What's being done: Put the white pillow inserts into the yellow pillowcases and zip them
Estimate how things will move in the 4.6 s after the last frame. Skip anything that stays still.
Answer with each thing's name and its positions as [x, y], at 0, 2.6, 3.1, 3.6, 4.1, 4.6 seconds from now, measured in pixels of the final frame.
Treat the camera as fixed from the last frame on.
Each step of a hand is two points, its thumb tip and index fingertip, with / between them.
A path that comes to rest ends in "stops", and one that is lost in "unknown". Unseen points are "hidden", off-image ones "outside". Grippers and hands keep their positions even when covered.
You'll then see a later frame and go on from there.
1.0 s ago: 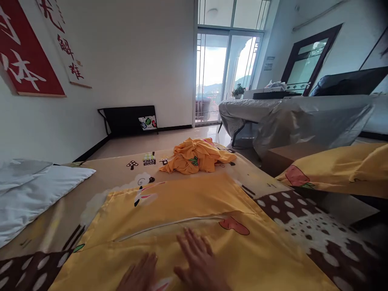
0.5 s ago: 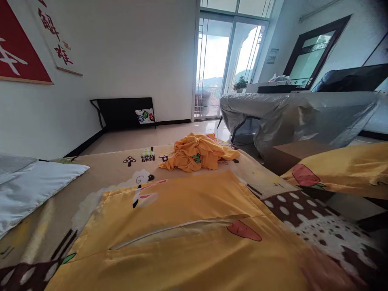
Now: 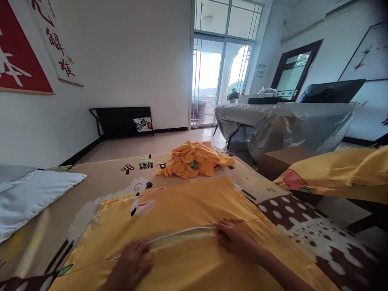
yellow pillowcase with rabbit and carrot print: [182, 234] [175, 214] [177, 221] [179, 225] [178, 223] [177, 227]
left hand: [153, 256]/[151, 251] [107, 193]/[105, 192] [135, 211]/[135, 202] [162, 202]/[164, 195] [106, 218]/[108, 208] [103, 240]/[108, 228]
right hand: [223, 235]/[218, 239] [223, 173]/[222, 172] [212, 198]/[209, 190] [179, 198]/[174, 193] [224, 186]/[222, 179] [230, 204]/[226, 195]

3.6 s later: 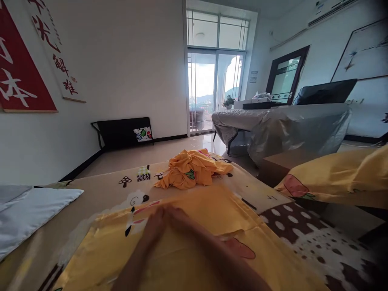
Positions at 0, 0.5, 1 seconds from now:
left hand: [157, 218]/[161, 210] [99, 239]/[102, 227] [94, 265]/[101, 250]
right hand: [175, 213]/[170, 207] [223, 196]/[221, 189] [230, 217]/[225, 207]

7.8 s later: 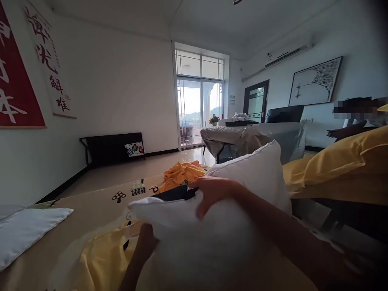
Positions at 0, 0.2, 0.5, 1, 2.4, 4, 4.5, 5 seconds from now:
yellow pillowcase with rabbit and carrot print: [109, 260] [109, 260] [109, 260] [109, 260] [109, 260] [161, 272] [138, 281] outside
white pillow insert: [221, 226] [222, 225] [217, 223] [240, 206] [211, 209] [210, 195] [200, 215] [206, 216]
left hand: [159, 219]/[160, 226] [159, 230]/[159, 213] [176, 236]/[168, 215] [158, 223]/[161, 232] [165, 231]/[172, 225] [137, 270]/[140, 255] unknown
right hand: [195, 217]/[183, 195] [189, 194]/[184, 191] [176, 180]/[174, 178] [185, 264]/[178, 254] [179, 219]/[173, 217] [187, 193]/[186, 193] [149, 266]/[149, 263] [144, 262]/[142, 259]

